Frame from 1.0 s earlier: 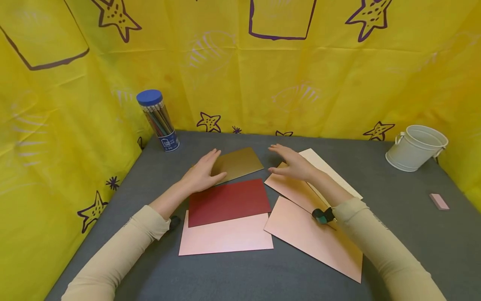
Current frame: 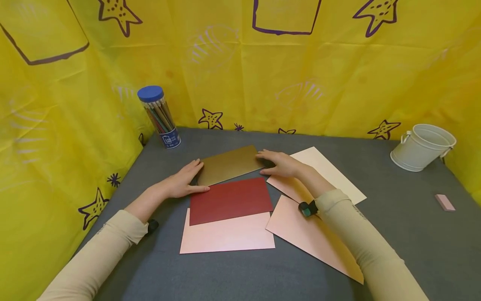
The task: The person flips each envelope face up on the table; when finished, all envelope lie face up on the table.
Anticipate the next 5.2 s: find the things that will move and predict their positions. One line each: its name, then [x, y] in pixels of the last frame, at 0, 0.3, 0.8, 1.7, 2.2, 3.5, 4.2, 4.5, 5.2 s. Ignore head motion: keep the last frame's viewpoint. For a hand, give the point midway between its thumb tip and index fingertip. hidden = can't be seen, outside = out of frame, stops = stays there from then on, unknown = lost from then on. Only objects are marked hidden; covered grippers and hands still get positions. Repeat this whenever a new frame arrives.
right hand: [256, 165] [254, 165] [255, 166] [254, 167] [255, 167] [258, 158] [260, 152] [261, 154] [259, 161]

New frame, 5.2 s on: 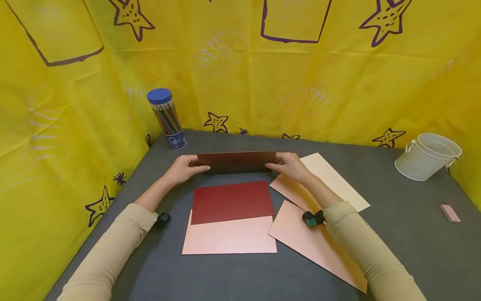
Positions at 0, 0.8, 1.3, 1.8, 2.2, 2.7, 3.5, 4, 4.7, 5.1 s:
gold envelope: [236, 161] [236, 156] [232, 145] stops
left hand: [206, 166] [201, 167] [196, 149] [194, 149] [194, 149] [195, 149] [196, 150] [198, 151] [212, 167] [215, 187]
right hand: [263, 165] [266, 167] [258, 156] [254, 152] [254, 151] [254, 152] [254, 152] [254, 152] [253, 155] [253, 165]

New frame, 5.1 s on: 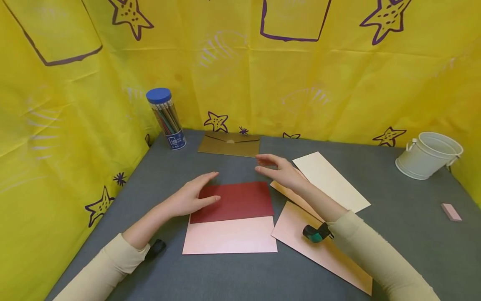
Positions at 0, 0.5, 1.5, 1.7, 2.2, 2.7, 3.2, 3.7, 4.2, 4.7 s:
dark red envelope: [232, 201] [232, 201] [233, 201] [233, 201] [232, 201] [233, 200] [233, 193] [233, 190] stops
left hand: [216, 187] [211, 205] unknown
right hand: [253, 164] [255, 194] [256, 203] unknown

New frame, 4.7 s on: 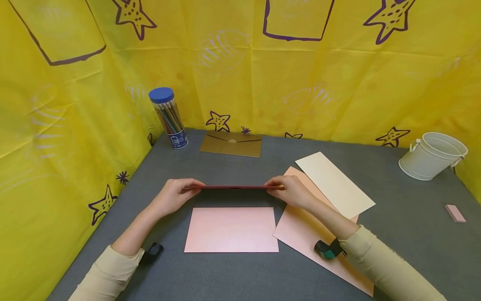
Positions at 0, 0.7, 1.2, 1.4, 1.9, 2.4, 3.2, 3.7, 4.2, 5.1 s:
dark red envelope: [234, 187] [232, 178] [229, 174] [229, 174] [227, 176] [222, 169] stops
left hand: [198, 190] [194, 180] [189, 173] [190, 175] [189, 178] [189, 171] stops
right hand: [264, 191] [261, 187] [262, 180] [263, 177] [258, 179] [253, 177] stops

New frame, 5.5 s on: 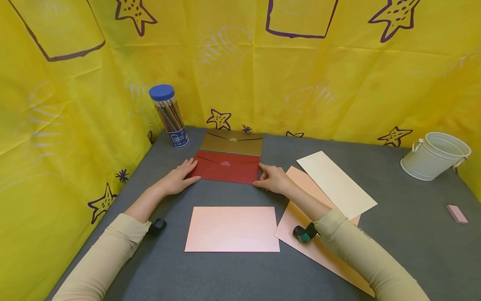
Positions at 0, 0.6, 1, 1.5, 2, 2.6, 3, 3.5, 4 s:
right hand: [253, 174] [254, 177] [254, 202] [258, 232] [259, 234] [259, 234] [258, 233] [255, 230] [258, 227]

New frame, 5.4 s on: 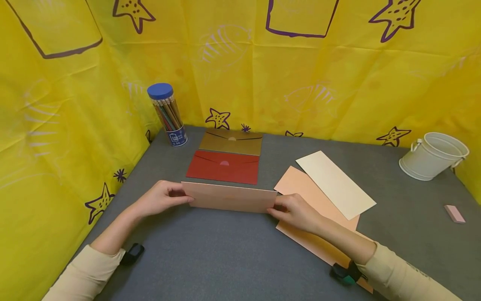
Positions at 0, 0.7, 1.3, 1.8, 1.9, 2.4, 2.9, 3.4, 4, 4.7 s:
light pink envelope: [228, 198] [219, 188] [213, 193] [213, 197] [213, 197] stops
left hand: [188, 202] [178, 185] [174, 187] [175, 191] stops
right hand: [266, 214] [254, 203] [251, 200] [251, 204] [251, 205] [250, 208] [250, 210] [250, 210] [250, 211] [254, 209]

